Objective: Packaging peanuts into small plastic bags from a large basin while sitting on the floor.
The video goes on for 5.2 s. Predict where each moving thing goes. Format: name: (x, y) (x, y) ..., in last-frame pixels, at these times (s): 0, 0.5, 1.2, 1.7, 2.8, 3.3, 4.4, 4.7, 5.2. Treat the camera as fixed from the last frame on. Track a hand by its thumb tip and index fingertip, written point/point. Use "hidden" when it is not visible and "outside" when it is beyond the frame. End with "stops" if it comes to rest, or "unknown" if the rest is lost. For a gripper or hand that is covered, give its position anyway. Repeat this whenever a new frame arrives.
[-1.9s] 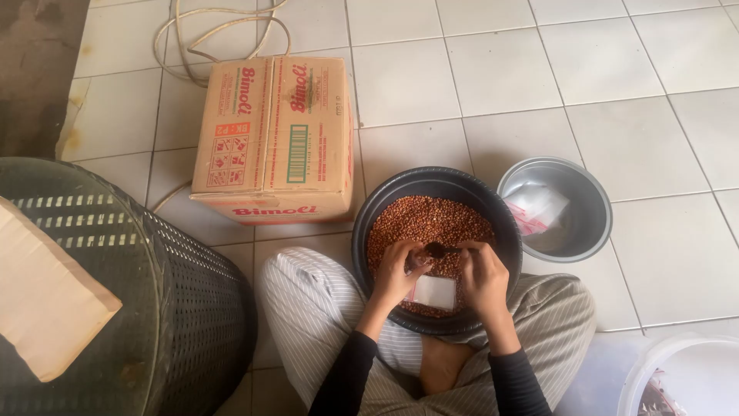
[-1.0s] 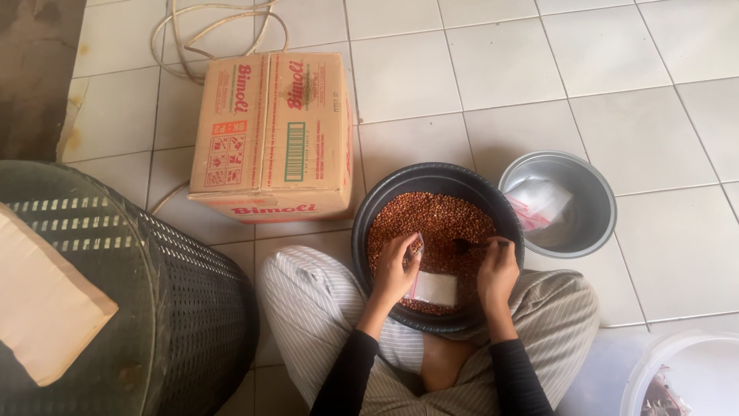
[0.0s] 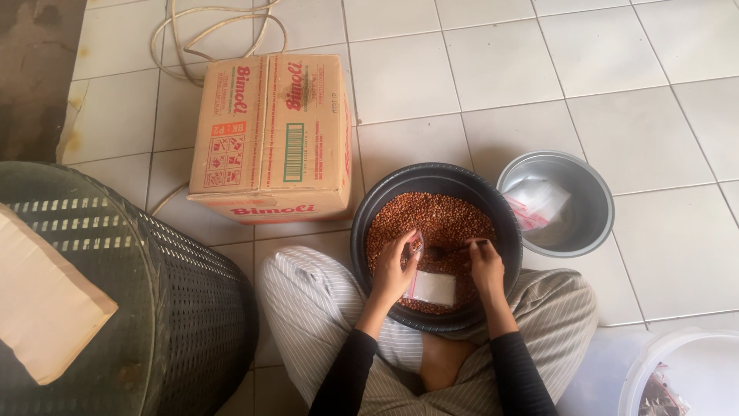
black spoon: (451, 250) (458, 242) (452, 238) (465, 243) hidden hidden (475, 252) stops
small clear zip bag of peanuts: (413, 247) (416, 248) (414, 253) (414, 251) (420, 264) (425, 260) (475, 264) (642, 338) outside
left hand: (417, 256)/(415, 231) (419, 256)/(418, 254) (423, 258)/(420, 256) (417, 256)/(411, 256) (415, 255)/(412, 247) (430, 262)/(419, 239) (468, 280)/(464, 261) (648, 343)/(654, 321) outside
right hand: (472, 241)/(469, 242) (495, 239)/(485, 237) (476, 237)/(469, 232) (476, 242)/(473, 237) (428, 259)/(431, 258) (434, 256)/(437, 255) (482, 281)/(484, 268) (641, 357)/(647, 347) outside

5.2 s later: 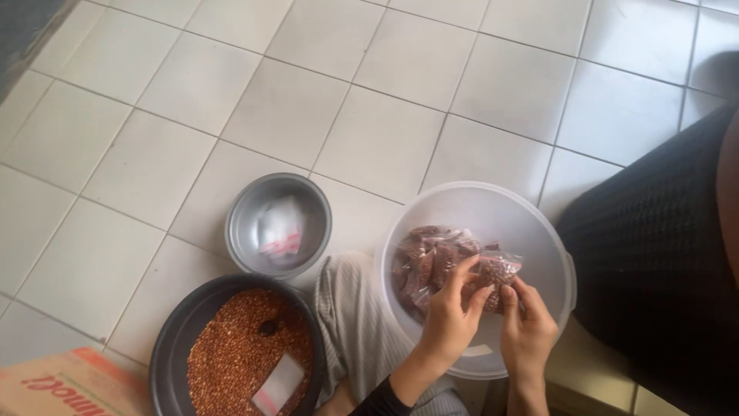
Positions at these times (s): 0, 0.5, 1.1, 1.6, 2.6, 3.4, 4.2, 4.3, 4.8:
small clear zip bag of peanuts: (497, 273) (465, 268) hidden hidden hidden hidden hidden hidden hidden
small clear zip bag: hidden hidden hidden hidden hidden (275, 404) (277, 399) (276, 400) (256, 407)
stack of empty zip bags: (278, 385) (278, 385) (278, 385) (278, 390) (260, 412) outside (262, 415) outside outside
left hand: (488, 290)/(476, 259) (451, 305)/(453, 278) (265, 412)/(243, 398) (273, 405)/(251, 393) (231, 408)/(232, 395) (250, 402)/(247, 408) (260, 384)/(261, 388) (258, 385)/(261, 384) (239, 398)/(245, 390)
right hand: (509, 290)/(508, 276) (466, 293)/(464, 267) (261, 400)/(247, 379) (278, 381)/(279, 373) (255, 382)/(258, 378) (250, 394)/(255, 398) (248, 395)/(256, 397) (250, 393)/(258, 394) (254, 374)/(261, 384)

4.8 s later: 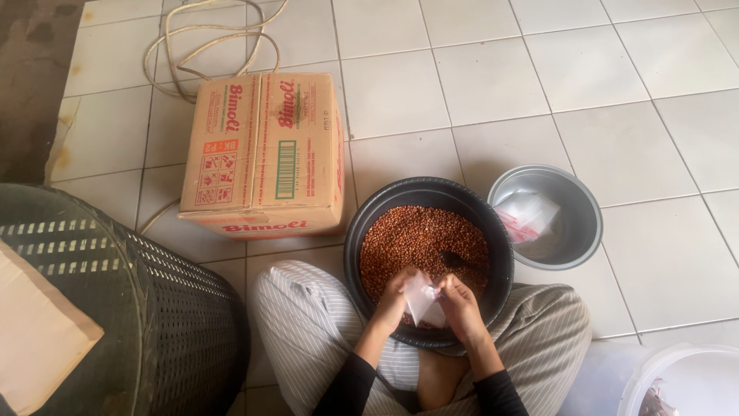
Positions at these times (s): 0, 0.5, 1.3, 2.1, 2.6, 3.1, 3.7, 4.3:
black spoon: (463, 262) (463, 262) (463, 262) (463, 262) (463, 262) (455, 260) (453, 262) (445, 255)
small clear zip bag: (420, 298) (433, 295) (432, 300) (430, 316) (420, 300) (420, 295) (405, 262) (408, 263)
left hand: (419, 279)/(425, 280) (425, 273)/(424, 277) (417, 274)/(421, 268) (434, 298)/(440, 272) (418, 271)/(446, 293) (427, 285)/(433, 276) (423, 268)/(406, 243) (423, 268)/(408, 246)
right hand: (447, 280)/(441, 291) (418, 287)/(414, 281) (437, 281)/(437, 277) (436, 283)/(440, 275) (437, 282)/(442, 276) (451, 271)/(454, 262) (456, 264)/(463, 260) (454, 260)/(457, 257)

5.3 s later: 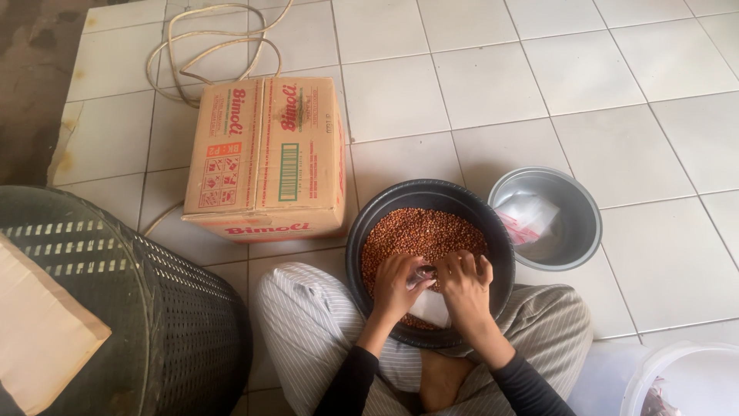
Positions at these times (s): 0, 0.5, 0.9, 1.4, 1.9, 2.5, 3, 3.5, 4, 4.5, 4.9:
black spoon: (433, 269) (460, 252) (444, 275) (445, 252) (438, 250) (455, 238) (442, 265) (439, 247) (442, 245) (432, 253) (431, 252)
small clear zip bag: (417, 277) (413, 267) (410, 263) (409, 261) (411, 267) (408, 261) (410, 262) (410, 262) (410, 263) stops
left hand: (432, 283)/(421, 259) (425, 270)/(413, 250) (422, 267)/(409, 246) stops
right hand: (447, 269)/(442, 268) (475, 264)/(472, 257) (442, 273)/(444, 270) (453, 256)/(456, 253) (453, 251)/(450, 251) (462, 247)/(467, 247) (445, 264)/(448, 261) (445, 252)/(448, 250) (453, 248)/(454, 246) (445, 255)/(447, 255) (441, 254)/(442, 253)

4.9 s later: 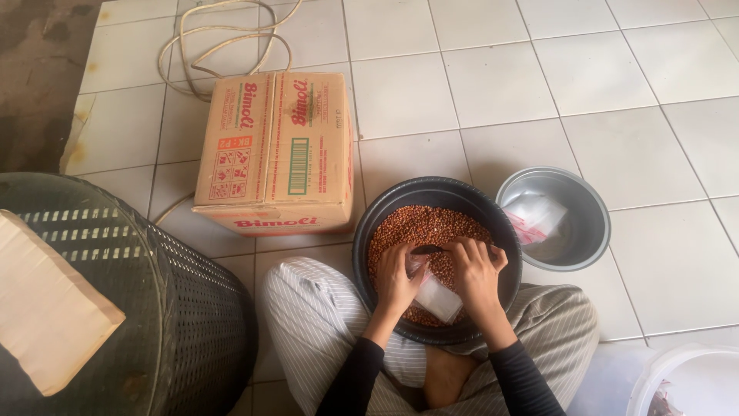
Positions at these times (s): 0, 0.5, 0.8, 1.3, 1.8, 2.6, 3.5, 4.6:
black spoon: (439, 248) (459, 253) (445, 268) (447, 251) (448, 251) (430, 262) (468, 237) (445, 251)
right hand: (448, 251)/(450, 250) (465, 264)/(471, 259) (449, 267)/(449, 264) (456, 254)/(461, 257) (451, 255)/(458, 251) (442, 257)/(436, 259) (476, 259)/(480, 250) (451, 255)/(448, 253)

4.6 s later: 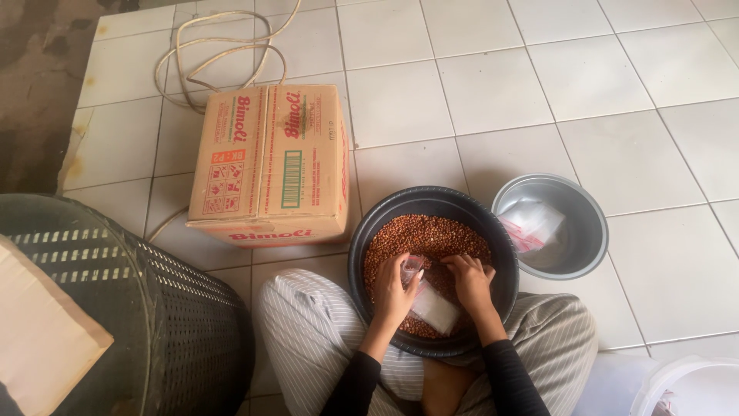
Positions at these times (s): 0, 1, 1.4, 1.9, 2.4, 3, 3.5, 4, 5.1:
black spoon: (441, 260) (432, 264) (427, 266) (446, 246) (445, 279) (445, 260) (438, 256) (440, 252) (461, 267)
right hand: (448, 264)/(444, 262) (450, 266)/(441, 265) (446, 271)/(437, 268) (465, 256)/(464, 252) (446, 279)/(445, 275) (451, 267)/(457, 262) (452, 264)/(454, 259) (455, 259)/(453, 254) (463, 265)/(466, 263)

